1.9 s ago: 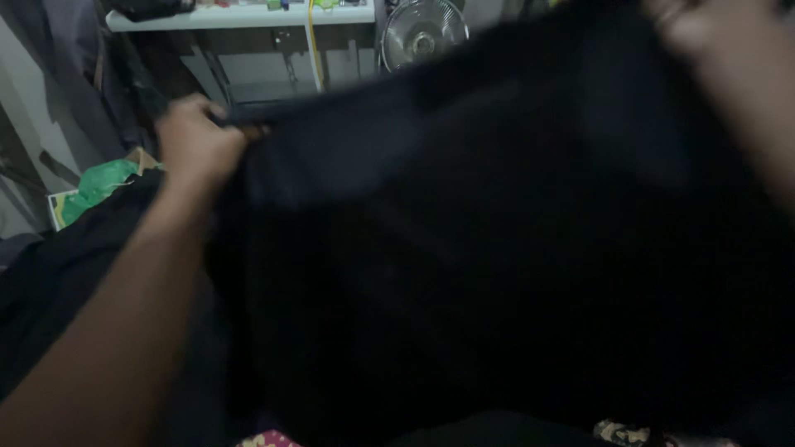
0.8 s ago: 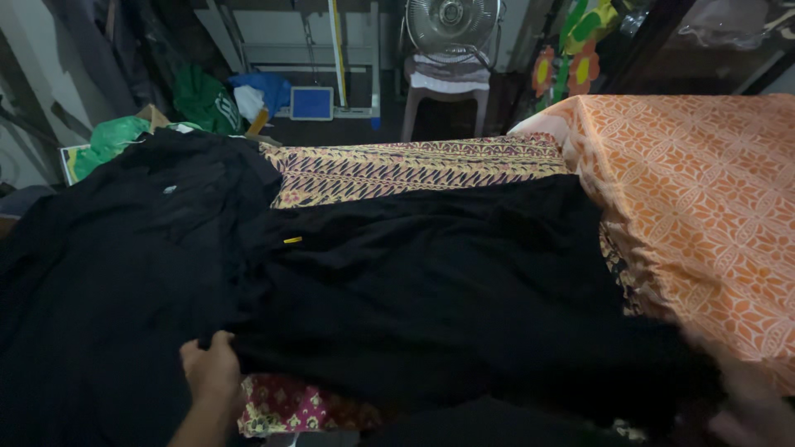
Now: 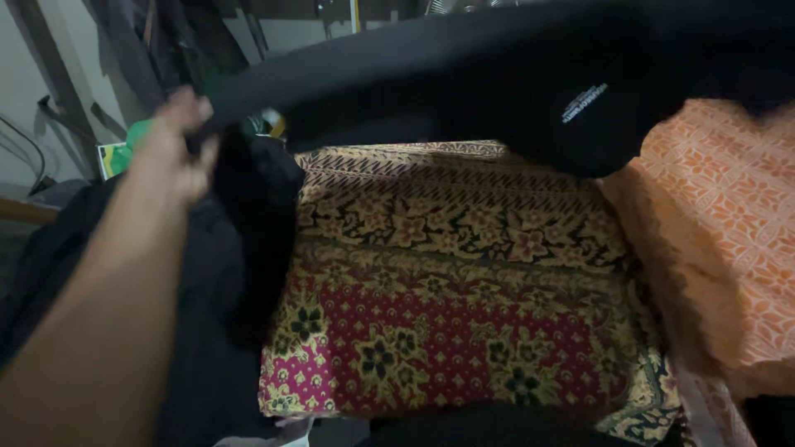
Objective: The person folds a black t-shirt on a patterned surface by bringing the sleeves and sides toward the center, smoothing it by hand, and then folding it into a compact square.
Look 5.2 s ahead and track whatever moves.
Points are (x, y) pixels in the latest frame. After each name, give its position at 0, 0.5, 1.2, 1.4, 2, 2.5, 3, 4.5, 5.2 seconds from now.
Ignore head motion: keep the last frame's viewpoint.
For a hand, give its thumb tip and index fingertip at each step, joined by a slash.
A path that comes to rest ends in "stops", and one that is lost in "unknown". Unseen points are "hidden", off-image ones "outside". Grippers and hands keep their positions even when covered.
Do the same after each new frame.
black t-shirt with yellow tag: (478, 81) (442, 276) (446, 239) (445, 238) (463, 238) (472, 234) (465, 236) (452, 262) (460, 269)
left hand: (195, 111)/(194, 103) (213, 337)/(235, 330) (251, 266)/(219, 276) (297, 288)/(279, 302) (415, 304)/(407, 259) (373, 322)/(373, 280) (334, 327)/(339, 298) (230, 318)/(210, 317) (398, 335)/(391, 314)
right hand: (660, 222)/(649, 218) (703, 360)/(692, 360) (628, 287)/(647, 293) (607, 311)/(662, 317) (487, 332)/(497, 288) (553, 339)/(541, 287) (577, 315)/(566, 297) (615, 327)/(626, 328) (586, 288)/(567, 276)

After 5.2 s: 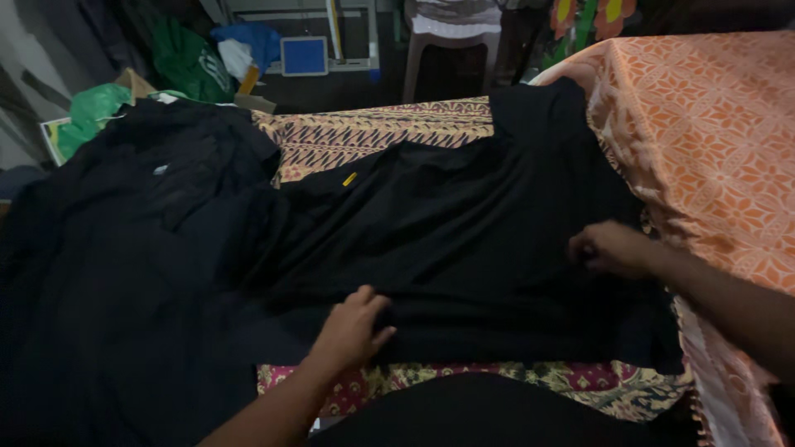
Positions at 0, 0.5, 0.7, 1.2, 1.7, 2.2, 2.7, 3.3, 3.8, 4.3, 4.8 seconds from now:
black t-shirt with yellow tag: (453, 248) (450, 240) (445, 248) (459, 247) (451, 247) (453, 244) (455, 254) (444, 235) (452, 265) (457, 276) (456, 271)
left hand: (388, 329)/(380, 305) (362, 303)/(357, 274) (349, 288)/(344, 274) (374, 352)/(376, 307) (408, 348)/(400, 302) (331, 308)/(323, 292) (335, 212)/(320, 182) (270, 142)/(274, 134) (274, 217)/(278, 204) (284, 227)/(279, 220) (289, 219)/(280, 200)
right hand: (589, 261)/(569, 248) (584, 284)/(605, 244) (632, 313)/(638, 274) (550, 353)/(534, 327) (476, 347)/(464, 314) (515, 263)/(510, 246) (524, 130)/(528, 118) (569, 86)/(567, 71) (609, 253)/(613, 210) (601, 220)/(611, 199) (592, 277)/(620, 274)

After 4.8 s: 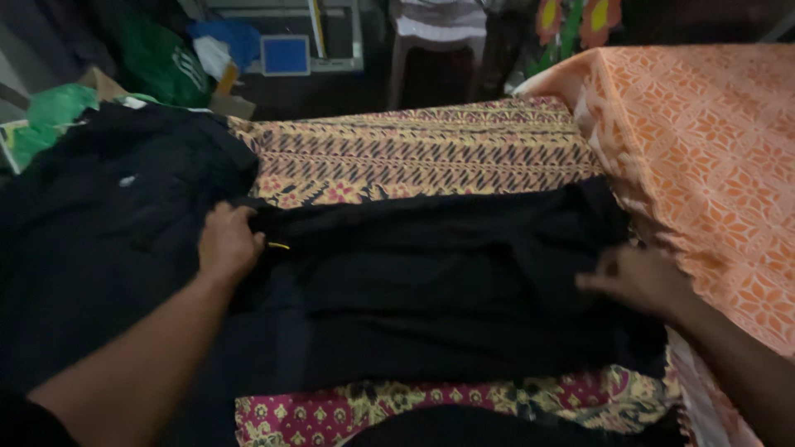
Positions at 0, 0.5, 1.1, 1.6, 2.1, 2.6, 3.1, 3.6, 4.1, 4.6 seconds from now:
black t-shirt with yellow tag: (441, 288) (426, 283) (445, 274) (417, 270) (430, 282) (434, 279) (440, 280) (441, 280) (434, 280) (434, 278)
left hand: (264, 236)/(255, 216) (269, 186)/(262, 179) (302, 216)/(288, 200) (262, 198)/(255, 181) (337, 247)/(329, 215) (292, 219)/(292, 210) (300, 203)/(291, 182) (372, 221)/(363, 191) (291, 216)/(271, 188) (301, 222)/(287, 195)
right hand: (580, 292)/(608, 288) (532, 271)/(538, 250) (504, 264)/(517, 218) (504, 270)/(517, 223) (458, 247)/(463, 210) (456, 256)/(464, 215) (449, 231)/(458, 209) (425, 238)/(433, 204) (438, 249)/(441, 211) (442, 247)/(444, 210)

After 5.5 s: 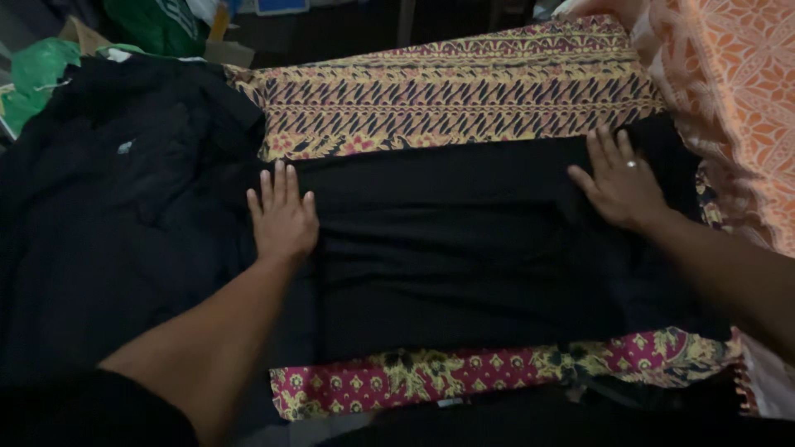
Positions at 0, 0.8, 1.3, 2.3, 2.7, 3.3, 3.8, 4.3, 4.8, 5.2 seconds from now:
black t-shirt with yellow tag: (460, 248) (471, 251) (470, 249) (487, 246) (473, 253) (484, 255) (495, 253) (488, 242) (475, 241) (462, 250)
left hand: (315, 194)/(295, 163) (356, 182)/(335, 152) (341, 193)/(312, 161) (416, 296)/(408, 254) (345, 325)/(324, 288) (392, 344)/(386, 297) (388, 336)/(381, 287) (417, 243)/(410, 210) (386, 169)/(381, 134) (330, 158)/(318, 149)
right hand: (567, 170)/(587, 130) (509, 173)/(530, 140) (499, 179)/(526, 141) (471, 327)/(467, 273) (547, 335)/(544, 288) (647, 263)/(653, 209) (665, 188)/(697, 157) (694, 123)/(706, 105) (683, 89)/(680, 89) (638, 191)/(684, 157)

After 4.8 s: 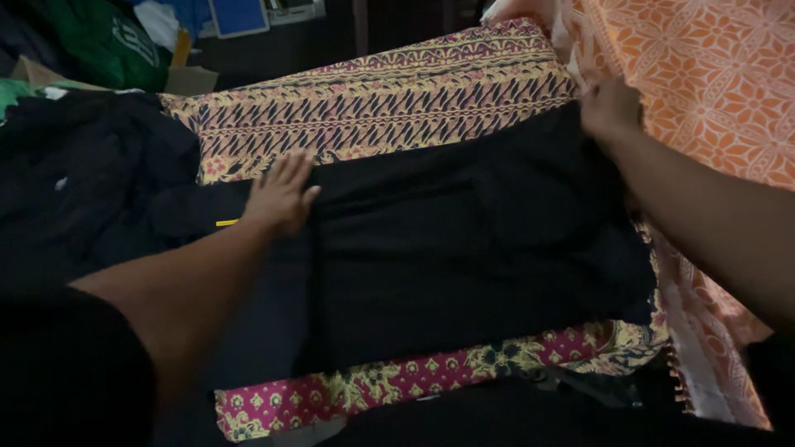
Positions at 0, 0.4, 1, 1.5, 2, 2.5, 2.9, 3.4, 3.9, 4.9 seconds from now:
black t-shirt with yellow tag: (416, 251) (398, 261) (400, 262) (415, 258) (410, 266) (420, 265) (412, 275) (412, 262) (435, 253) (419, 260)
left hand: (322, 188)/(314, 154) (265, 181)/(252, 174) (328, 212)/(318, 192) (250, 209)/(230, 182) (216, 382)/(206, 408) (202, 363)/(202, 354) (213, 377)/(189, 330) (160, 250)/(152, 240) (214, 202)/(211, 189) (254, 186)/(265, 168)
right hand: (592, 93)/(591, 94) (556, 191)/(594, 156) (577, 274)/(574, 248) (433, 199)/(436, 153) (428, 207)/(432, 161) (391, 326)/(383, 277) (357, 335)/(360, 298) (256, 349)/(291, 318) (263, 360)/(280, 329) (283, 370)/(295, 361)

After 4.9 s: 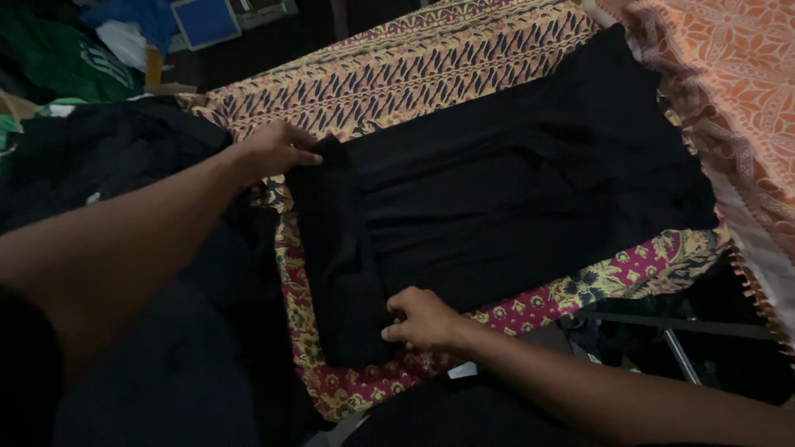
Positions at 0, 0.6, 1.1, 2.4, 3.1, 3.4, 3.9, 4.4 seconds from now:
black t-shirt with yellow tag: (497, 201) (489, 203) (497, 193) (460, 230) (486, 206) (506, 209) (552, 185) (529, 177)
left hand: (318, 161)/(319, 145) (291, 140)/(275, 139) (289, 160)/(271, 135) (328, 362)/(307, 348) (271, 181)/(250, 173) (290, 180)/(289, 166) (437, 117)/(427, 105) (560, 63)/(551, 29)
right hand: (386, 333)/(392, 326) (353, 341)/(336, 302) (364, 362)/(355, 360) (285, 222)/(260, 183) (305, 368)/(310, 336) (322, 339)/(346, 323) (538, 251)/(548, 232) (655, 196)/(676, 187)

